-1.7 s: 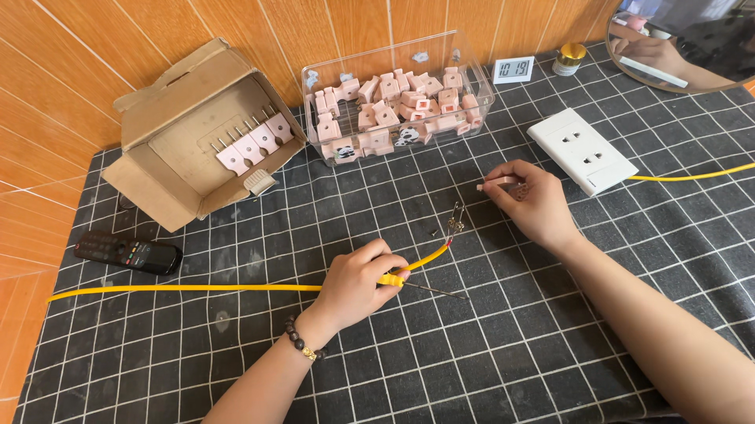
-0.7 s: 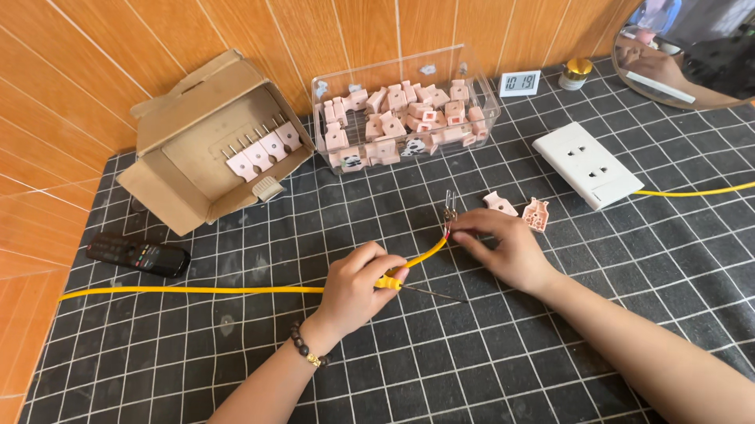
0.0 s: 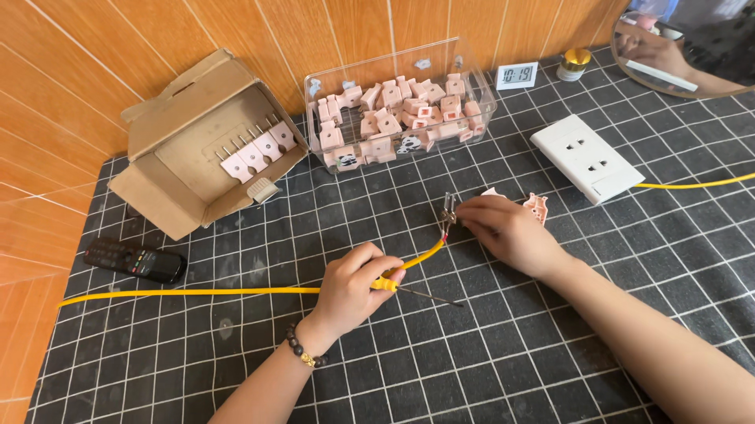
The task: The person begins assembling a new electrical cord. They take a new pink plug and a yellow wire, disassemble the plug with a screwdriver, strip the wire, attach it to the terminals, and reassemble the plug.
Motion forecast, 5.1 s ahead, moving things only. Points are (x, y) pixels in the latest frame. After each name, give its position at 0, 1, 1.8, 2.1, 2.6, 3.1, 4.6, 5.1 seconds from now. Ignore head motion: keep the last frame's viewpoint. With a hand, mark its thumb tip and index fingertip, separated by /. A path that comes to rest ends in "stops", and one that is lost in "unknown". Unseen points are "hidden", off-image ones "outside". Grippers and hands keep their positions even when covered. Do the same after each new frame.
yellow-handled screwdriver: (393, 286) (391, 257) (392, 259) (394, 256) (393, 259) (389, 255) (401, 301) (401, 255)
metal plug prong: (446, 210) (451, 223) (451, 226) (454, 225) (453, 227) (451, 226) (421, 233) (421, 233)
metal plug prong: (453, 211) (458, 229) (456, 231) (461, 223) (460, 225) (459, 225) (455, 232) (456, 236)
left hand: (402, 272)/(399, 267) (388, 263)/(391, 247) (384, 262)/(394, 249) (388, 261)/(397, 250) (385, 256)/(392, 255) (375, 247)/(383, 249) (409, 284)/(404, 273) (400, 272)/(398, 237)
right hand: (465, 225)/(455, 216) (463, 227)/(457, 217) (458, 232)/(453, 228) (456, 232)/(453, 230) (454, 233)/(451, 232) (453, 232)/(450, 230) (461, 227)/(446, 219) (458, 230)/(450, 230)

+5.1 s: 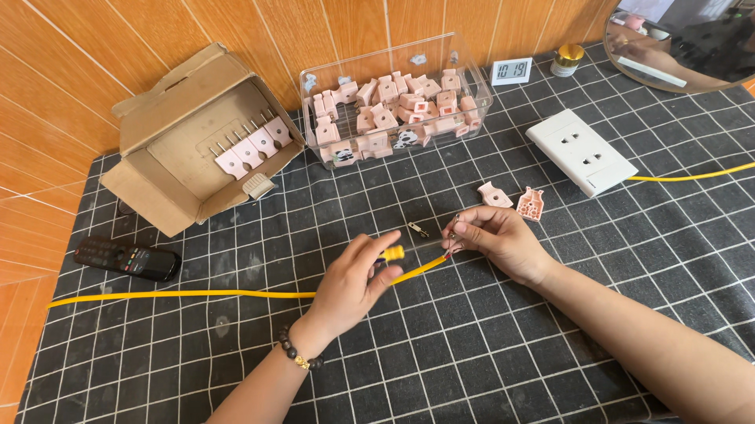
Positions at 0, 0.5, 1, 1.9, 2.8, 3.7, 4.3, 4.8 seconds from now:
yellow-handled screwdriver: (399, 252) (386, 251) (385, 251) (387, 257) (393, 254) (390, 258) (391, 269) (400, 284)
left hand: (398, 269)/(395, 234) (381, 255)/(388, 244) (376, 254)/(386, 251) (384, 261)/(388, 253) (386, 260)/(396, 246) (380, 254)/(390, 253) (396, 273)/(395, 260) (397, 283)/(399, 275)
right hand: (455, 226)/(447, 226) (454, 228)/(451, 228) (454, 226)/(451, 228) (452, 231)/(451, 229) (457, 222)/(454, 222) (457, 225)/(453, 223) (457, 223)/(452, 226) (459, 229)/(457, 240)

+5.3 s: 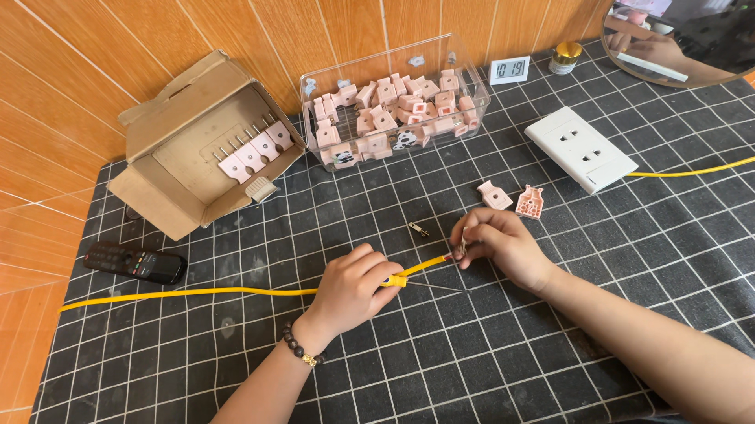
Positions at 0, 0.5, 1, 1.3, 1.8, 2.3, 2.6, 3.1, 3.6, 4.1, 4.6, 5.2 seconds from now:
yellow-handled screwdriver: (402, 281) (367, 247) (387, 268) (415, 304) (406, 297) (404, 297) (403, 296) (380, 280) (398, 290) (405, 293) (404, 287) (381, 254)
yellow cable with stripped end: (258, 291) (237, 280) (223, 280) stops
pink plug half with ribbed interior: (530, 201) (530, 201) (530, 201) (530, 201) (531, 208) (531, 213) (524, 228) (441, 281) (440, 285) (440, 291) (438, 292) (452, 243)
metal plug prong: (464, 240) (470, 227) (448, 258) (438, 303) (433, 293) (431, 293) (432, 291) (417, 271) (426, 282) (433, 287) (430, 283) (448, 231)
left hand: (399, 282)/(400, 273) (368, 251)/(367, 240) (393, 265)/(402, 252) (411, 288)/(429, 285) (410, 284)/(420, 288) (408, 285)/(416, 289) (407, 286)/(415, 284) (401, 269)/(405, 268) (412, 282)/(418, 285) (414, 285)/(421, 288) (413, 284)/(421, 283) (390, 254)/(401, 236)
right hand: (462, 231)/(462, 244) (470, 214)/(465, 219) (446, 248)/(440, 248) (427, 297)/(420, 290) (511, 209)/(489, 200) (542, 221)/(519, 194) (499, 230)/(512, 239) (441, 292)/(425, 285) (433, 303)/(426, 295) (429, 305)/(418, 294) (428, 300)/(416, 289) (446, 246)/(436, 230)

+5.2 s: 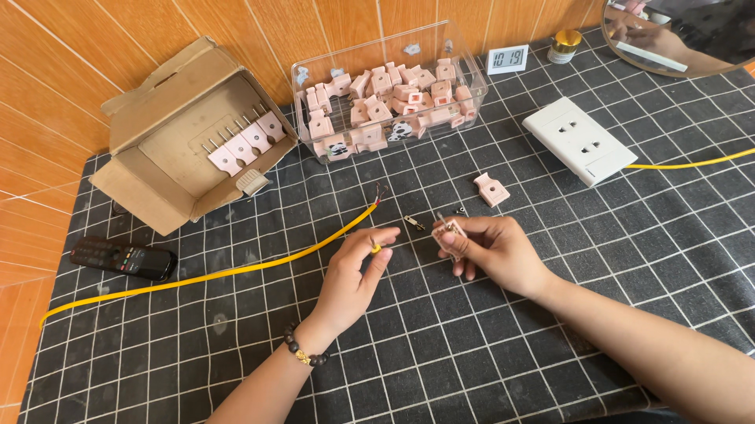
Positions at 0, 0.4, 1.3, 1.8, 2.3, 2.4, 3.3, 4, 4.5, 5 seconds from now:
yellow-handled screwdriver: (376, 247) (382, 241) (398, 263) (401, 265) (402, 264) (401, 268) (401, 262) stops
pink plug half with ribbed interior: (449, 236) (462, 219) (457, 220) (455, 225) stops
metal plug prong: (445, 224) (463, 208) (458, 213) (454, 217) stops
left hand: (385, 248)/(397, 229) (386, 256)/(378, 229) (399, 274)/(392, 262) (400, 276)/(400, 266) (400, 273)/(400, 266) (405, 283)/(397, 267) (401, 273)/(401, 261) (403, 276)/(403, 264) (398, 274)/(395, 255) (397, 273)/(400, 261)
right hand: (443, 239)/(433, 223) (457, 218)/(446, 209) (454, 229)/(449, 211) (453, 235)/(449, 214) (452, 235)/(454, 233) (453, 237)/(455, 232) (453, 236)/(468, 246) (453, 236)/(468, 245) (451, 237)/(474, 250) (451, 234)/(464, 247)

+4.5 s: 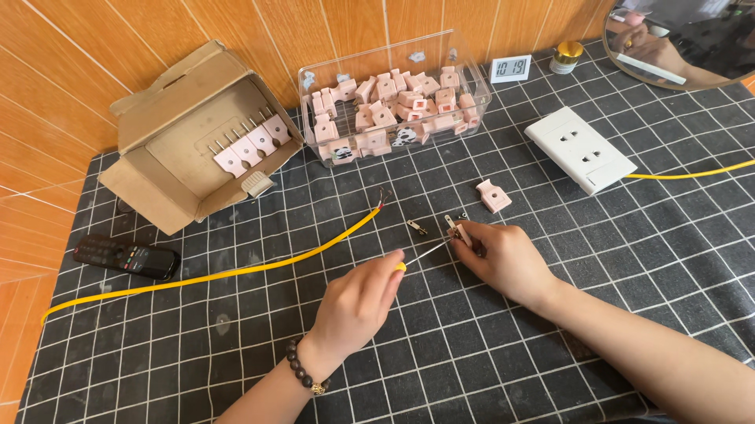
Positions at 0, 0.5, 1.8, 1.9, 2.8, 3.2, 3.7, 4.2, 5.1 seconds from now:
yellow-handled screwdriver: (401, 267) (402, 263) (381, 257) (391, 270) (390, 274) (401, 282) (409, 288) (384, 265) (400, 256)
pink plug half with ribbed interior: (461, 233) (461, 231) (453, 250) (452, 253) (441, 266) (437, 278) (432, 284) (451, 242) (467, 218)
metal plug prong: (416, 227) (416, 227) (401, 248) (410, 256) (412, 268) (420, 278) (422, 282) (440, 231) (458, 215)
metal plug prong: (452, 225) (453, 222) (445, 229) (444, 231) (434, 250) (427, 265) (426, 274) (448, 228) (465, 212)
left hand: (401, 276)/(399, 257) (400, 275)/(404, 263) (390, 257)/(396, 235) (393, 264)/(405, 244) (395, 273)/(404, 264) (405, 281)/(413, 275) (407, 283)/(416, 275) (392, 263)/(389, 240) (399, 272)/(394, 252)
right hand: (454, 241)/(475, 254) (453, 238)/(466, 251) (451, 234)/(432, 253) (450, 237)/(434, 258) (434, 259)/(426, 275) (428, 281)/(424, 292) (424, 300)/(424, 303) (442, 250)/(438, 251) (458, 229)/(456, 220)

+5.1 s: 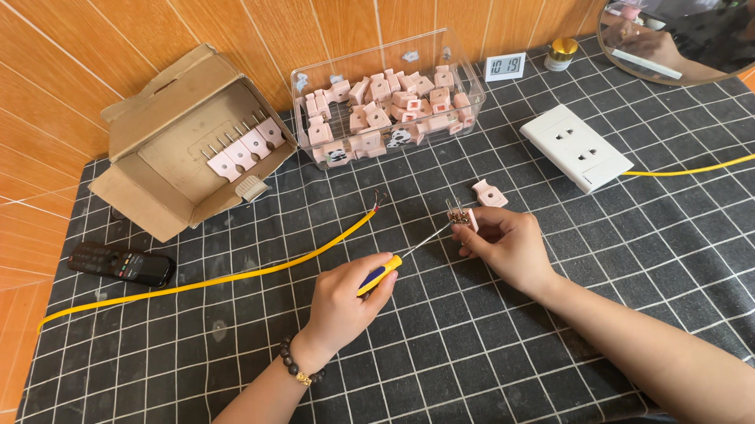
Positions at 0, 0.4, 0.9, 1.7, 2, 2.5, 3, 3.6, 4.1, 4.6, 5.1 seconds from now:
yellow-handled screwdriver: (396, 260) (399, 268) (389, 260) (392, 265) (391, 262) (391, 263) (390, 265) (389, 267) (390, 266) (382, 245) (373, 237)
pink plug half with ribbed interior: (464, 219) (460, 229) (460, 224) (459, 225) (458, 227) (457, 227) (454, 232) (455, 231) (456, 231) (459, 221) (443, 242)
metal plug prong: (454, 217) (447, 222) (428, 242) stops
metal plug prong: (461, 213) (457, 222) (447, 217) (446, 218) (445, 219) (444, 219) (441, 223) (441, 223) (441, 222) (449, 213) (433, 229)
left hand: (396, 276)/(390, 256) (401, 283)/(397, 263) (389, 272)/(383, 257) (393, 273)/(387, 261) (389, 268)/(389, 258) (389, 268)/(392, 260) (383, 269)/(384, 251) (388, 271)/(387, 245) (382, 266)/(386, 244) (377, 253)/(382, 234) (366, 264)/(379, 248)
right hand: (455, 231)/(452, 221) (452, 238)/(449, 229) (452, 234)/(451, 234) (453, 234)/(449, 224) (455, 235)/(455, 223) (452, 235)/(453, 226) (451, 238)/(450, 229) (452, 238)/(450, 228) (452, 237)/(451, 229) (452, 226)/(448, 225) (435, 238)/(422, 239)

